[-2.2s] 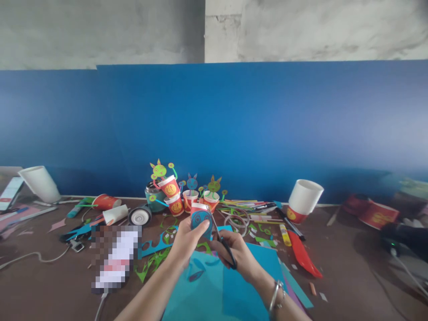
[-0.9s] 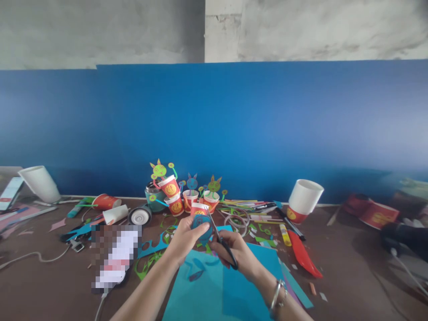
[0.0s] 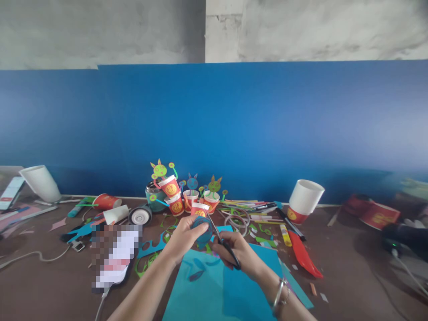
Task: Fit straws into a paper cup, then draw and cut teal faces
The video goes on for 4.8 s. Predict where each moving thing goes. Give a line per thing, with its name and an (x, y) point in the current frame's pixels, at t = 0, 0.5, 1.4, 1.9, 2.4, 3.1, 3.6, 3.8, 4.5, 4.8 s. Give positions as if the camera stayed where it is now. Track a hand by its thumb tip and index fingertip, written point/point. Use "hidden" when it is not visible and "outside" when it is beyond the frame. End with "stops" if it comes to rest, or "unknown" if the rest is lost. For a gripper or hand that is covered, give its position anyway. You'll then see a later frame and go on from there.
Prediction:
teal paper bunny face: (203, 229) (201, 231) (204, 220) stops
left hand: (211, 223)/(210, 230) (210, 227)/(210, 230) (211, 221)/(211, 226) (210, 221)/(212, 222) (210, 222)/(212, 223) (206, 219)/(208, 221) (213, 222)/(214, 229) (212, 222)/(214, 228) stops
right hand: (209, 247)/(216, 252) (211, 250)/(219, 256) (208, 241)/(213, 244) (209, 241)/(213, 245) (210, 242)/(215, 247) (212, 237)/(216, 245) (208, 242)/(213, 246) stops

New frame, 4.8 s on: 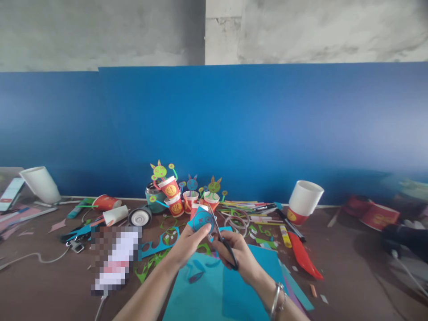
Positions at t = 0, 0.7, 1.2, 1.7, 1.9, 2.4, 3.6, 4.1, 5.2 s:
teal paper bunny face: (203, 221) (202, 223) (202, 224) (202, 226) (202, 226) (202, 231) (204, 222) stops
right hand: (209, 243)/(214, 249) (207, 246)/(214, 251) (208, 247)/(214, 252) (209, 249)/(216, 253) (209, 249)/(217, 253) (211, 253)/(220, 257) (208, 246)/(214, 250) stops

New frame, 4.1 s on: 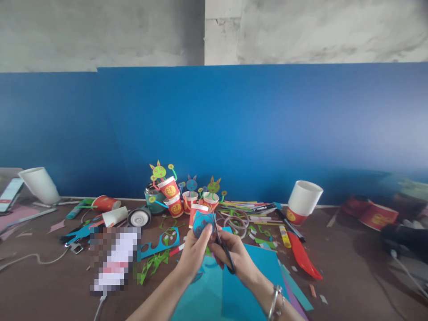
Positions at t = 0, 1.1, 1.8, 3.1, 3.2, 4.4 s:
left hand: (214, 225)/(221, 230) (213, 225)/(217, 224) (211, 228)/(215, 229) (210, 224)/(214, 221) stops

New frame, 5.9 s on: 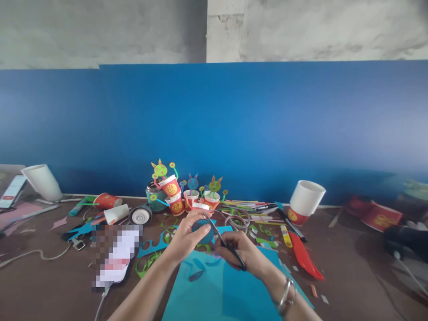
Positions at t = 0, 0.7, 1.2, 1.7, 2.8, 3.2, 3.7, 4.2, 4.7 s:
black-handled scissors: (225, 243) (225, 244) (224, 245) (222, 247) (231, 245) (232, 228) (232, 230) (238, 233) (225, 254)
teal paper bunny face: (203, 231) (204, 231) (202, 235) (198, 239) (194, 264) (191, 301) stops
teal paper scrap with small drawn circles: (226, 229) (226, 229) (226, 229) (226, 229) (226, 229) (226, 229) (221, 240) (222, 235) (201, 207)
left hand: (210, 225)/(214, 220) (210, 224)/(212, 224) (211, 229)/(212, 228) (208, 235)/(207, 233) (201, 269)/(200, 266) (205, 253)/(206, 256) (210, 245)/(215, 242) (220, 236)/(218, 227) (199, 213)/(198, 213)
right hand: (213, 250)/(218, 254) (212, 251)/(216, 252) (212, 253)/(218, 258) (210, 254)/(217, 261) (219, 246)/(220, 250) (238, 240)/(234, 227) (233, 237)/(230, 230) (231, 234)/(228, 220) (212, 259)/(215, 259)

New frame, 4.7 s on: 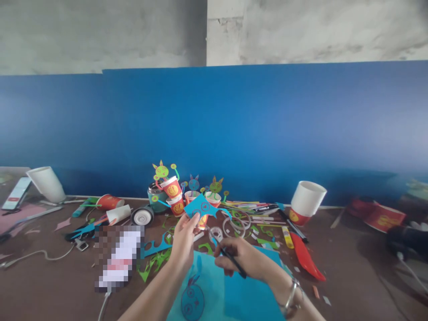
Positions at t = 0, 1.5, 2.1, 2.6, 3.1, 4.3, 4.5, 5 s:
black-handled scissors: (226, 254) (228, 252) (232, 242) (230, 240) (229, 241) (223, 240) stops
teal paper scrap with small drawn circles: (203, 208) (197, 210) (211, 216) (211, 218) (213, 229) (209, 218) stops
left hand: (200, 214)/(199, 214) (198, 214)/(195, 213) (209, 219)/(203, 225) (210, 220)/(204, 229) (215, 226)/(208, 236) (212, 221)/(210, 226) (215, 224)/(215, 229) (216, 226)/(216, 230)
right hand: (214, 259)/(217, 259) (220, 262)/(222, 265) (221, 248)/(222, 251) (218, 251)/(224, 253) (217, 249)/(223, 253) (210, 242)/(214, 243) (209, 242)/(213, 246) (210, 241)/(215, 249)

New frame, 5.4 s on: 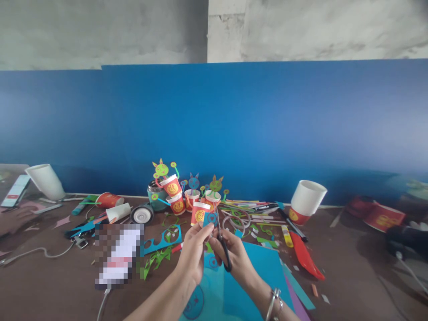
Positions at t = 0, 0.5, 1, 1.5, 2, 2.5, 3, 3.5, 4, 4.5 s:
black-handled scissors: (221, 240) (221, 239) (222, 239) (223, 238) (223, 239) (228, 232) (224, 238) stops
teal paper scrap with small drawn circles: (211, 219) (209, 219) (209, 220) (207, 219) (206, 220) (213, 235) (211, 218) stops
left hand: (216, 223)/(215, 229) (215, 222)/(214, 230) (214, 222)/(213, 229) (214, 222)/(212, 225) (213, 226)/(214, 226) (221, 243)/(216, 244) (216, 224)/(213, 227) stops
right hand: (210, 240)/(214, 246) (208, 240)/(215, 248) (208, 241)/(216, 248) (209, 241)/(217, 248) (209, 242)/(219, 251) (217, 235)/(220, 237) (212, 239)/(215, 240) (209, 243)/(212, 244) (208, 242)/(211, 242) (208, 241)/(215, 248)

